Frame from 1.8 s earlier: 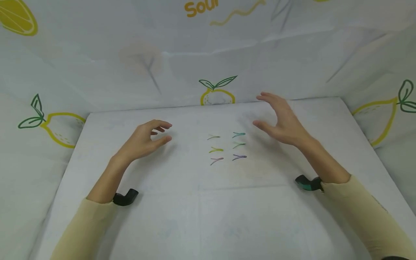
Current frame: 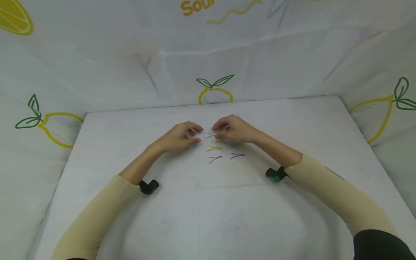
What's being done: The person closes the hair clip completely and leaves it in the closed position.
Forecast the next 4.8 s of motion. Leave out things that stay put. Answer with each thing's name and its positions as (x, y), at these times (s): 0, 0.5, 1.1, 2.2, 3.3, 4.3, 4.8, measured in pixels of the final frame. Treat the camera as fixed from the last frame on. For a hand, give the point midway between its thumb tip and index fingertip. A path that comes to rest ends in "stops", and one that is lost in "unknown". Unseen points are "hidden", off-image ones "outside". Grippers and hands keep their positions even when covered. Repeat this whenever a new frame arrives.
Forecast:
white hair clip: (211, 134) (211, 135) (212, 134) (209, 123) stops
left hand: (206, 136) (211, 135) (213, 137) (209, 126) stops
right hand: (219, 134) (220, 137) (221, 136) (219, 124) (218, 122) (216, 123) (215, 124)

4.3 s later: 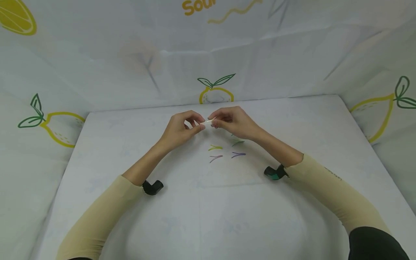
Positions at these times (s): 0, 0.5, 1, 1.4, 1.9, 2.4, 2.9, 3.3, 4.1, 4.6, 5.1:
white hair clip: (208, 122) (209, 122) (208, 124) (209, 126) (210, 126) (212, 131) (213, 134) (213, 136) hidden hidden hidden
left hand: (208, 125) (209, 125) (209, 126) (209, 129) (208, 129) (207, 131) (207, 131) (209, 131) (222, 133) (231, 134) (232, 134)
right hand: (217, 123) (216, 123) (215, 126) (215, 128) (217, 128) (219, 133) (221, 136) (222, 135) (236, 130) (244, 132) (244, 132)

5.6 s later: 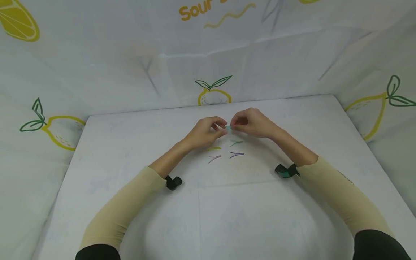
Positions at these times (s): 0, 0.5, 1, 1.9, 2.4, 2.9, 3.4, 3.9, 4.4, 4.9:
left hand: (232, 129) (230, 126) (229, 125) (227, 126) (227, 126) (227, 127) (227, 127) (226, 126) stops

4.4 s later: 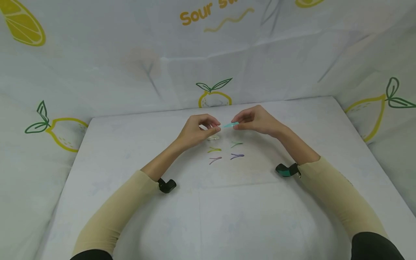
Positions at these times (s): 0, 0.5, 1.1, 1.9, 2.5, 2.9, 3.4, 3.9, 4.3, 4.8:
turquoise hair clip: (231, 125) (233, 127) (233, 131) (234, 133) (234, 133) (232, 134) hidden hidden hidden hidden
left hand: (224, 128) (223, 128) (219, 128) (214, 133) (212, 139) (212, 141) (212, 142) (213, 145) (214, 148) (215, 150)
right hand: (239, 126) (241, 128) (241, 132) (243, 134) (242, 134) (240, 132) (233, 134) (228, 139) (225, 145) (223, 149)

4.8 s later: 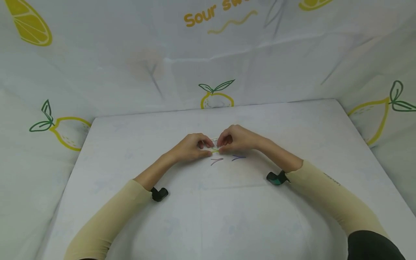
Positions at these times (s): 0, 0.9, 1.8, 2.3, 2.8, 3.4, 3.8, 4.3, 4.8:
yellow hair clip: (216, 150) (215, 148) (213, 136) stops
left hand: (217, 151) (216, 149) (214, 137) (214, 138) (214, 139) (214, 140) stops
right hand: (224, 150) (225, 147) (223, 136) (223, 138) (222, 137) (222, 137) (220, 140) stops

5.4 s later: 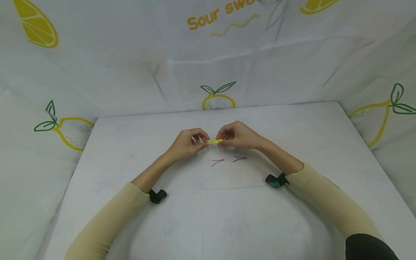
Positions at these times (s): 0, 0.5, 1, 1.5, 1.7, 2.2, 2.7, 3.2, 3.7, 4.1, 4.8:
yellow hair clip: (215, 142) (217, 146) (217, 148) (217, 149) stops
left hand: (212, 143) (212, 145) (212, 146) (213, 149) (213, 149) (213, 150) (214, 150) (218, 148) (225, 146) (226, 147) (228, 148)
right hand: (224, 144) (225, 148) (225, 150) (225, 151) (225, 152) (226, 152) (226, 150) (231, 146) (238, 145) (245, 147) (247, 146)

